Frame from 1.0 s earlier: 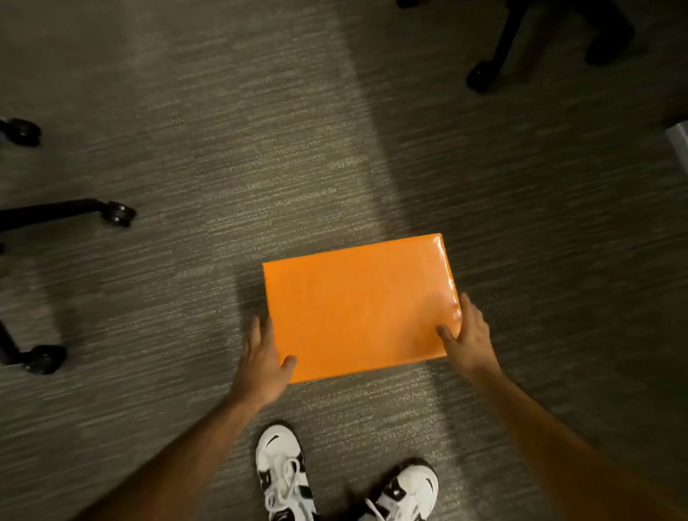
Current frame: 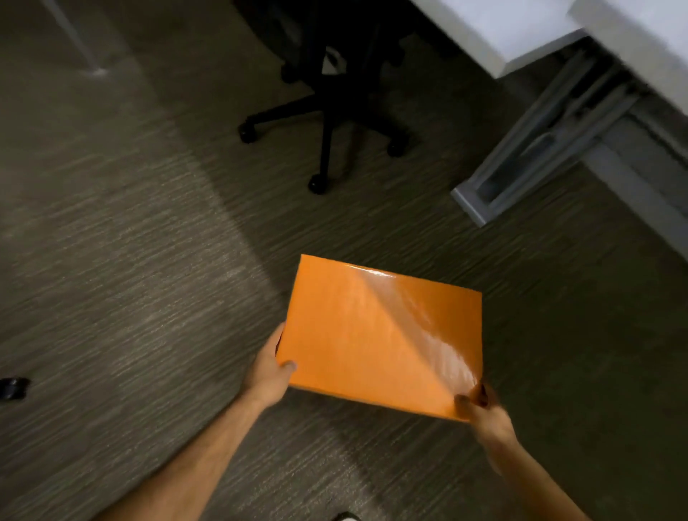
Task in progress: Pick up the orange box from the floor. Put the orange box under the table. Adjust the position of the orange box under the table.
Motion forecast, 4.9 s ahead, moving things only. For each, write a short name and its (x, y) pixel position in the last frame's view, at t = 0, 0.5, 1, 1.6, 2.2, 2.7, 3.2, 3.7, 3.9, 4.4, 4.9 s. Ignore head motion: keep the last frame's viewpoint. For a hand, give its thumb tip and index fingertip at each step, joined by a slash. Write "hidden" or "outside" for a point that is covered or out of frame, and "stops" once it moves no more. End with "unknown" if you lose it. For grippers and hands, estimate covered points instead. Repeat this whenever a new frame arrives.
orange box: (384, 336) (493, 299) (498, 306) (490, 305) (491, 298) (497, 297) (510, 277) (524, 263) (523, 264) (520, 267) (518, 270)
left hand: (292, 364)/(284, 325) (414, 284)/(415, 258) (452, 265)/(462, 247) (474, 304)/(453, 291) (476, 264)/(474, 258) (448, 330)/(470, 279) (458, 297)/(490, 257) (475, 274)/(504, 236) (475, 274)/(503, 236) (475, 271)/(493, 242) (472, 269)/(475, 262)

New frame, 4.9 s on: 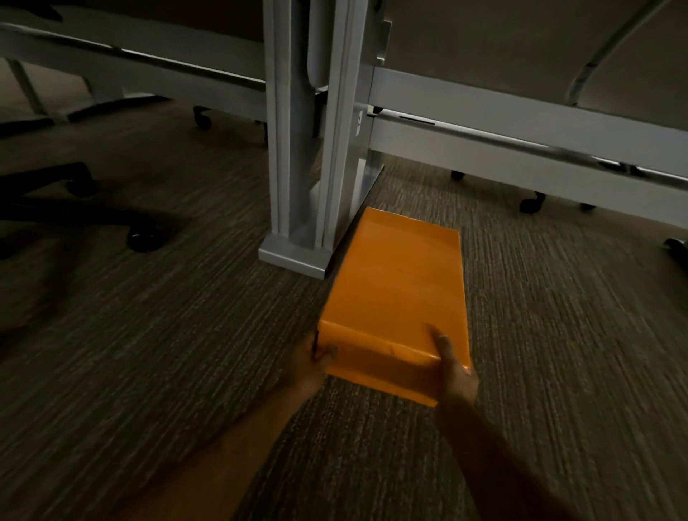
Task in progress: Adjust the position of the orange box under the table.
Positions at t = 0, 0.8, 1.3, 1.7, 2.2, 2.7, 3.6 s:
orange box: (399, 302) (372, 290) (372, 283) (372, 285) (375, 278) (376, 276) (377, 264)
left hand: (337, 347)/(335, 332) (303, 324)/(307, 327) (297, 321)/(302, 336) (293, 331)/(293, 317) (318, 296)/(322, 277) (315, 297)/(323, 278) (332, 348)/(333, 287)
right hand: (435, 335)/(451, 349) (399, 328)/(412, 337) (398, 321)/(417, 337) (401, 321)/(416, 336) (399, 314)/(413, 295) (402, 311)/(413, 291) (432, 368)/(442, 309)

